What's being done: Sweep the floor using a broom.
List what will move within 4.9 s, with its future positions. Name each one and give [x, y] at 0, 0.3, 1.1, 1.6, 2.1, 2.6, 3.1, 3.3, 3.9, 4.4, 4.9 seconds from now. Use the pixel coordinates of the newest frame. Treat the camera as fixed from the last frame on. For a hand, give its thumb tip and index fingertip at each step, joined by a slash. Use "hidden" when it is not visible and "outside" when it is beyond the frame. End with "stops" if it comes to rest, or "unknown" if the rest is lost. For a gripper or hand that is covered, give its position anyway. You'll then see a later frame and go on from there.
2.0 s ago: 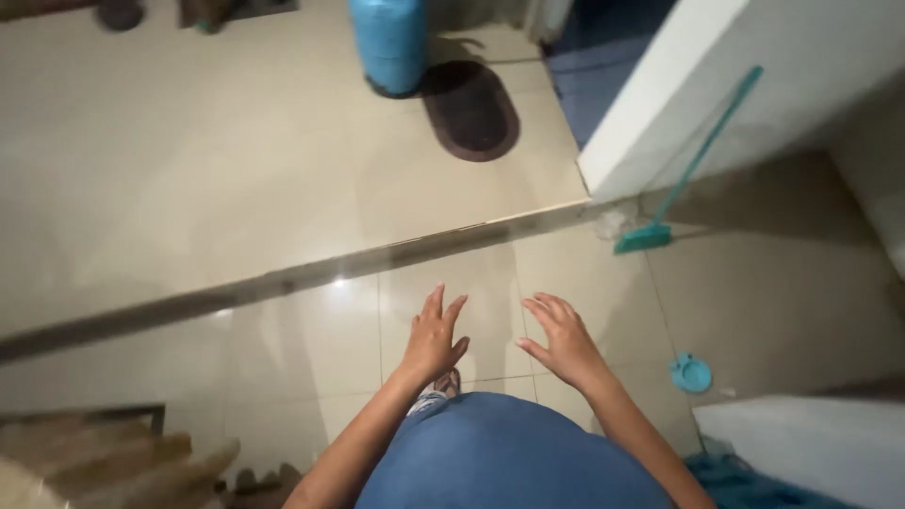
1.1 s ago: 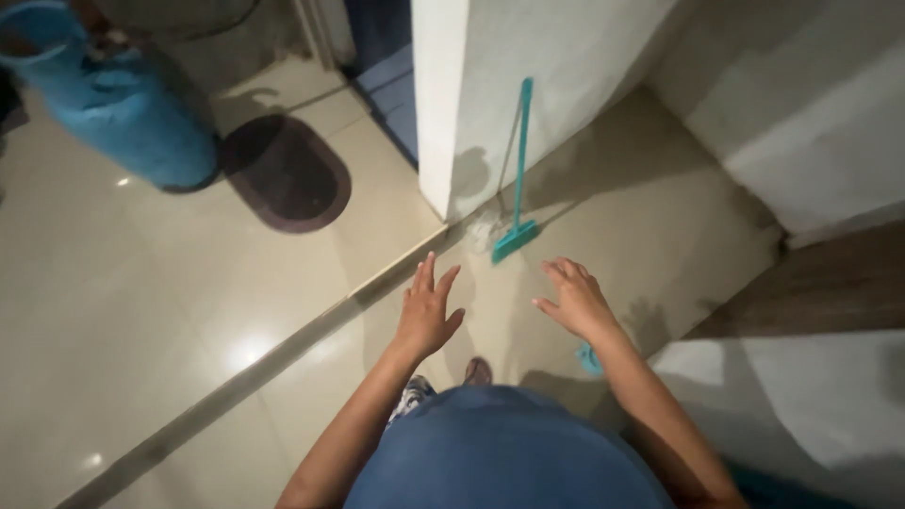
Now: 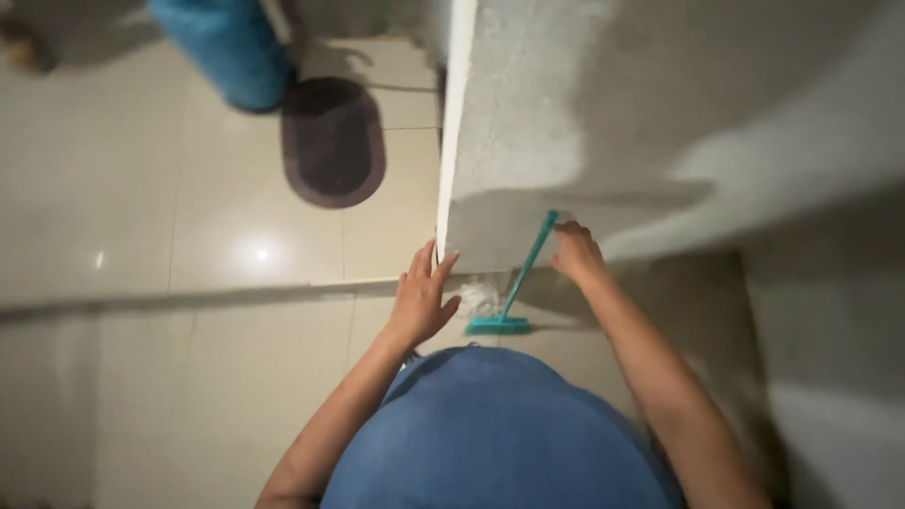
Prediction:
teal broom: [526, 269] [526, 269] [525, 267] [524, 291] [540, 304] [492, 300] [458, 313] [438, 322] [320, 353] [225, 429] [198, 426]
left hand: [457, 300]/[454, 253] [464, 344]/[439, 305] [469, 412]/[430, 385] [484, 399]/[449, 371] [492, 416]/[456, 391] [473, 422]/[434, 405] [455, 448]/[411, 439] [433, 462]/[389, 456] outside outside outside
right hand: [553, 257]/[556, 224] [555, 233]/[546, 205] [545, 208]/[550, 188] [546, 265]/[542, 255] [596, 289]/[603, 284] [575, 310]/[577, 309] [531, 316]/[528, 324] [519, 333]/[522, 331] [373, 374]/[381, 360] [229, 418]/[250, 419] [173, 427]/[179, 420]

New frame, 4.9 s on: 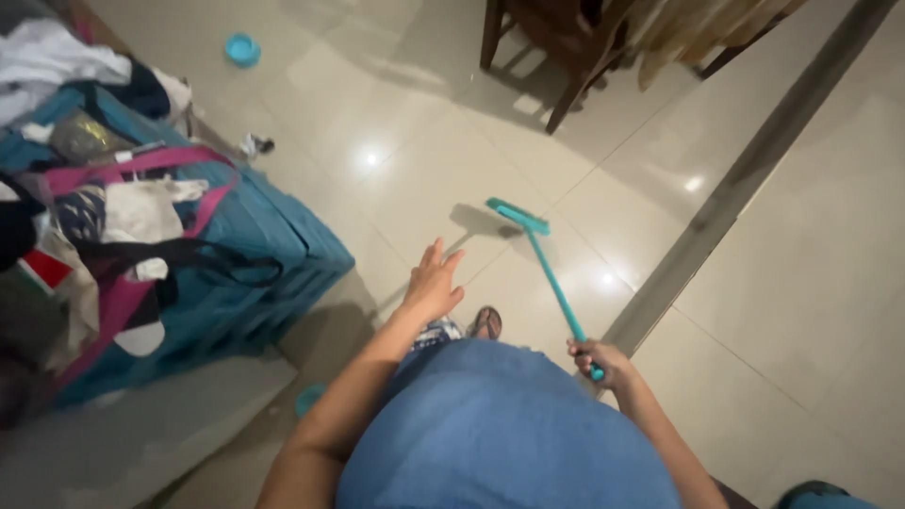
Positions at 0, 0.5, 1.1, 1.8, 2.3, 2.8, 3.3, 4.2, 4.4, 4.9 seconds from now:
teal broom: [553, 283] [516, 237] [414, 153] [357, 53] [316, 6] outside outside [275, 45] [285, 60] [329, 98]
left hand: [461, 291]/[461, 251] [440, 256]/[431, 218] [325, 195]/[305, 164] [278, 58]/[248, 36] outside outside outside outside outside/[232, 8] [271, 51]/[262, 67]
right hand: [573, 340]/[574, 349] [553, 273]/[546, 283] [423, 161]/[431, 169] [382, 12]/[386, 18] outside outside outside outside outside outside/[243, 3]

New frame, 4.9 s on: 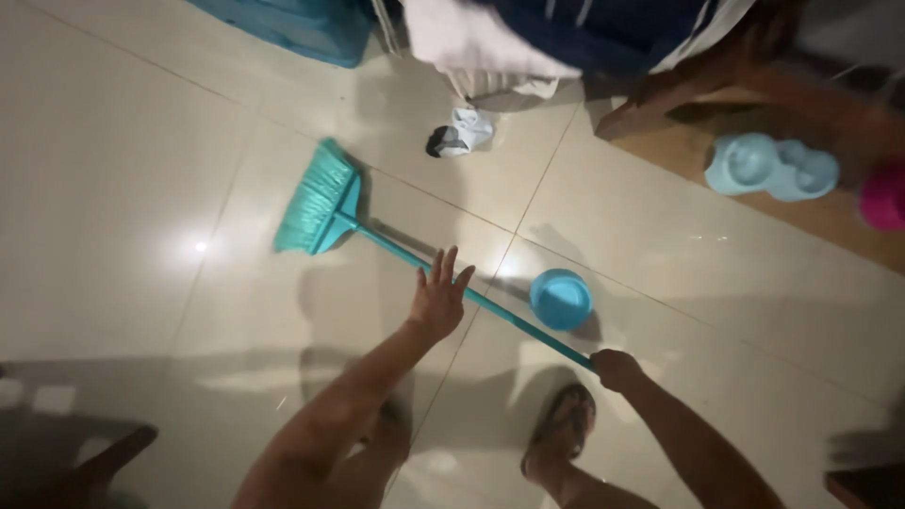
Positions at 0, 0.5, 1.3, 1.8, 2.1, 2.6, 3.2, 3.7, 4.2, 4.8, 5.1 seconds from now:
round blue pet bowl: [561, 298] [565, 303] [642, 218] [673, 148] stops
white and black sock: [460, 133] [460, 133] [460, 133] [460, 133] [460, 133] [460, 133] [430, 203] [463, 262] outside hidden hidden
left hand: [455, 299]/[467, 263] [514, 267]/[531, 244] [575, 266]/[590, 232] [558, 256]/[568, 221] [508, 243]/[509, 207] [442, 238]/[435, 204] [432, 224]/[435, 205] [431, 241]/[444, 220] [543, 166]/[532, 79] [413, 210]/[409, 169] [385, 262]/[394, 230]
right hand: [603, 374]/[599, 368] [586, 311]/[594, 288] [653, 231]/[650, 240] [633, 178]/[641, 172] [550, 206]/[553, 192] [469, 184]/[465, 175] [437, 202]/[438, 195] [485, 235]/[475, 218] outside [473, 322]/[471, 300] [486, 305]/[488, 289]

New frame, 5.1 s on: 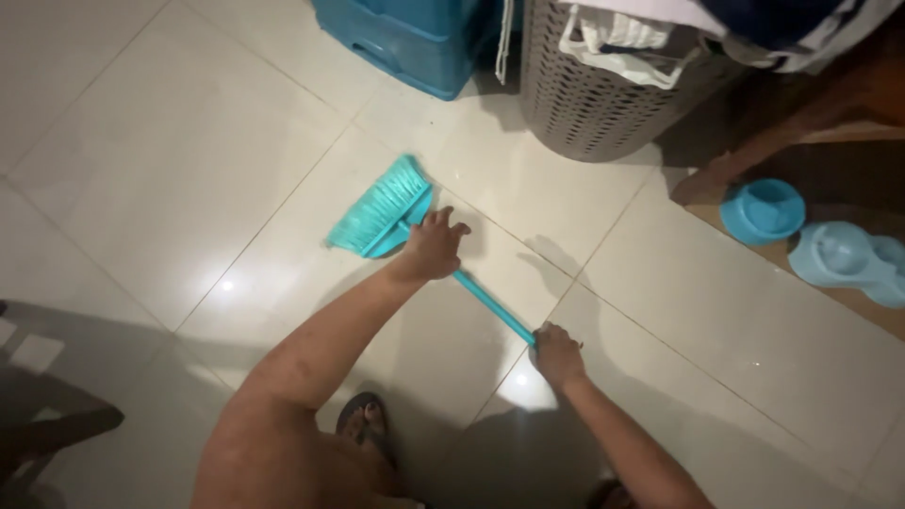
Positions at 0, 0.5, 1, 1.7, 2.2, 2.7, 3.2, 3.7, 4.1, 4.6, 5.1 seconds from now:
teal broom: [506, 317] [502, 236] [674, 271] [728, 317] [662, 290] [653, 313] [656, 275] [750, 328] [729, 399] outside outside
left hand: [448, 257]/[465, 228] [466, 218]/[470, 184] [464, 236]/[473, 202] [468, 237]/[480, 207] [480, 218]/[493, 184] [466, 199]/[476, 162] [494, 206]/[509, 173] [558, 260]/[585, 230] [531, 355]/[559, 302] outside/[596, 499] outside
right hand: [536, 346]/[541, 329] [486, 223]/[481, 212] [720, 310]/[711, 281] [827, 378]/[814, 347] [680, 308]/[675, 285] [683, 339]/[667, 311] [661, 282]/[650, 265] [801, 346]/[784, 324] outside/[839, 470] outside outside

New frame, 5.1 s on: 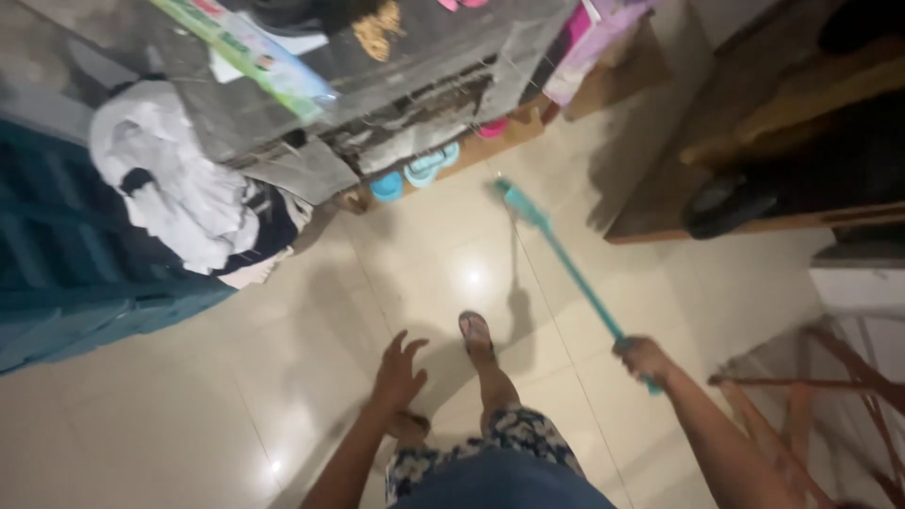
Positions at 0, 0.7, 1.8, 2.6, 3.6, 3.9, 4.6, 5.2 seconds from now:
teal broom: [580, 281] [503, 284] [390, 397] [388, 362] [339, 370] [330, 390] [292, 438] [392, 365]
left hand: [424, 377]/[424, 343] [423, 406]/[424, 379] outside outside outside outside outside outside
right hand: [614, 352]/[614, 353] [516, 357]/[511, 346] [409, 435]/[411, 436] [404, 413]/[407, 415] [365, 417]/[366, 416] [383, 414]/[398, 416] [324, 451]/[329, 444] [448, 395]/[451, 400]

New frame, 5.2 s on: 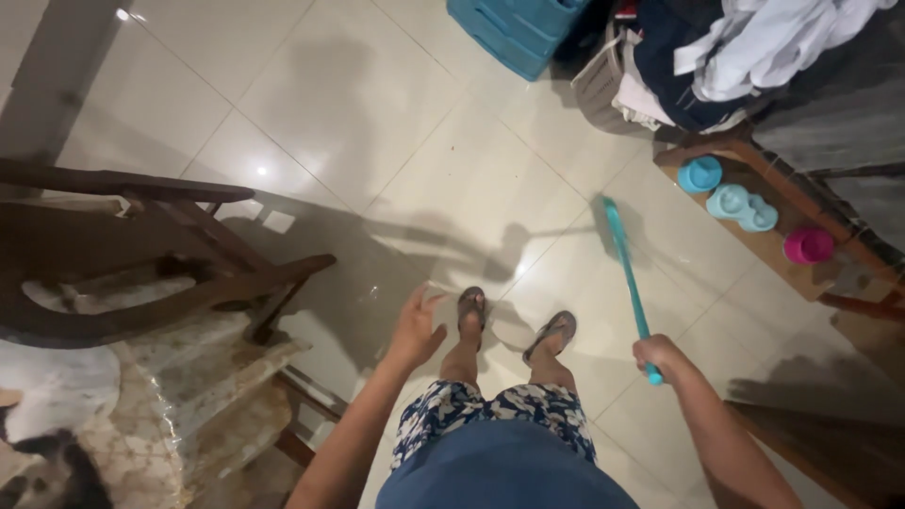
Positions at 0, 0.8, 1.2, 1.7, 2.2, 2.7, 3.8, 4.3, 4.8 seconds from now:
teal broom: [631, 283] [500, 156] [488, 95] [581, 212] [438, 107] [495, 234] [434, 213] [463, 159] [638, 244]
left hand: [444, 330]/[442, 296] [448, 314]/[436, 286] [453, 272]/[447, 255] [460, 261]/[453, 230] [459, 313]/[440, 283] [428, 361]/[405, 337] [411, 462]/[388, 439] [401, 352]/[380, 327] [406, 229]/[395, 194]
right hand: [635, 349]/[636, 355] [488, 165]/[498, 165] [515, 140]/[532, 140] [603, 229]/[616, 229] [468, 118]/[475, 115] [574, 251]/[574, 250] [477, 204]/[482, 204] [545, 182]/[553, 193] [668, 259]/[684, 257]

